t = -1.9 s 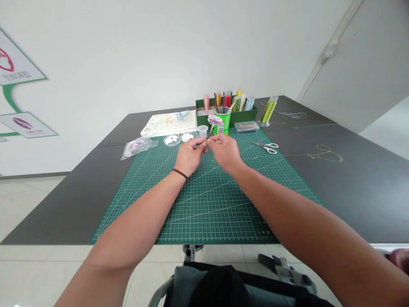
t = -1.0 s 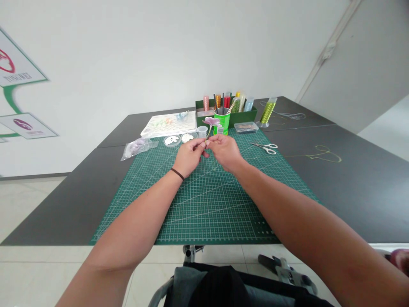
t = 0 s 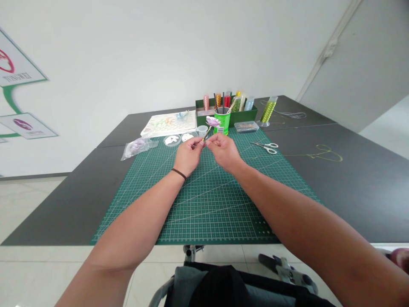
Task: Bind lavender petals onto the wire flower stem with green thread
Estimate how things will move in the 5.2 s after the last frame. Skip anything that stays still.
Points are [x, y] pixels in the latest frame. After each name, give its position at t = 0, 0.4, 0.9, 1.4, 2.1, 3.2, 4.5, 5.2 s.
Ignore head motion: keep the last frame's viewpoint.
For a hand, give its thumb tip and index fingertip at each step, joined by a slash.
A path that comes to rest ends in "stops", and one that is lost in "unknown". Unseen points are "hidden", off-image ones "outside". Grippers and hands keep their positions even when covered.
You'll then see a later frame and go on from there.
lavender flower on wire stem: [212, 123] [206, 120] [211, 123] [202, 118] [213, 123] [213, 122] [204, 120] [220, 126]

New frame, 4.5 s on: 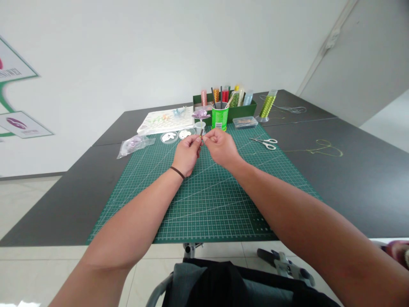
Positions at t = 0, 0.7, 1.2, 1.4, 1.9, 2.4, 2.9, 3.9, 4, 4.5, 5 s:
lavender flower on wire stem: [201, 115] [218, 122] [215, 122] [214, 121] [210, 118] [212, 116] [212, 118] [219, 124] [218, 124] [204, 115] [158, 109]
left hand: [200, 138]/[202, 143] [202, 138]/[206, 137] [203, 140]/[205, 137] [203, 140]/[205, 136] [204, 140]/[203, 139] [201, 139]/[205, 138] [202, 139]/[206, 138] [201, 140]/[205, 136] [200, 140]/[205, 136] [197, 132]/[198, 135] [164, 124]/[167, 129]

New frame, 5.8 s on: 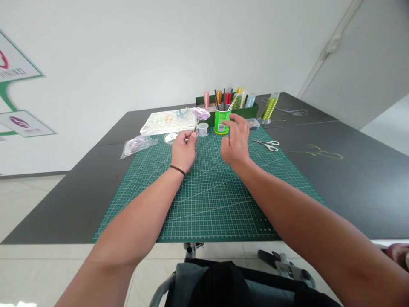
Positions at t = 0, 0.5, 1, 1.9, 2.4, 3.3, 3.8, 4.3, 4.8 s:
lavender flower on wire stem: [201, 114] [215, 122] [215, 120] [220, 125] [216, 122] [209, 116] [212, 120] [217, 121] [218, 122]
left hand: [195, 133]/[196, 136] [205, 139]/[206, 140] [203, 139]/[204, 141] [204, 140]/[206, 137] [204, 140]/[206, 137] [204, 141]/[208, 136] [206, 141]/[207, 139] stops
right hand: [224, 136]/[218, 124] [207, 138]/[209, 140] [205, 139]/[208, 142] stops

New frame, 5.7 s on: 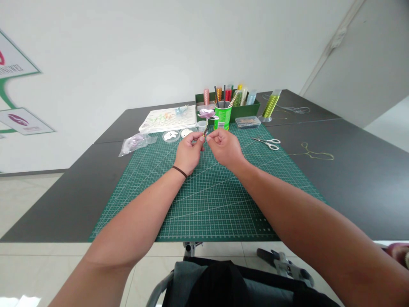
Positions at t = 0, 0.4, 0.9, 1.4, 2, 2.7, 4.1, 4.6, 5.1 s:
lavender flower on wire stem: [207, 114] [217, 120] [218, 121] [216, 118] [208, 116] [213, 119] [209, 116] [219, 122] [212, 114]

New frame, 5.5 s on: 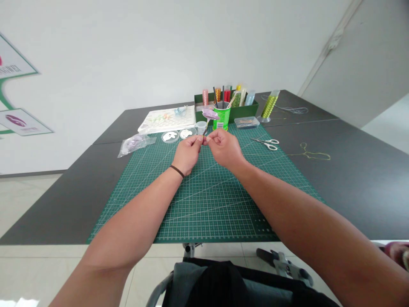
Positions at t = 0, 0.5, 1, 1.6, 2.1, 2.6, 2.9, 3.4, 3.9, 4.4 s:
lavender flower on wire stem: [210, 114] [213, 118] [219, 122] [214, 117] [209, 116] [221, 122] [222, 122] [219, 120] [217, 118] [220, 122]
left hand: [202, 137]/[205, 146] [206, 138]/[206, 141] [205, 138]/[206, 144] [204, 137]/[205, 146] [205, 138]/[206, 139] [207, 139]/[207, 137] [206, 140]/[207, 139] stops

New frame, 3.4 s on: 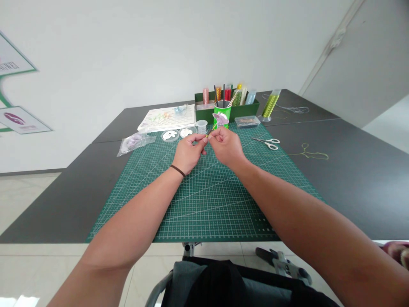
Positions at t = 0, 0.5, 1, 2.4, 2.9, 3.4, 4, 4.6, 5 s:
left hand: [208, 139]/[209, 139] [205, 139]/[210, 142] [206, 139]/[208, 140] [208, 140]/[207, 141] [206, 139]/[207, 146] stops

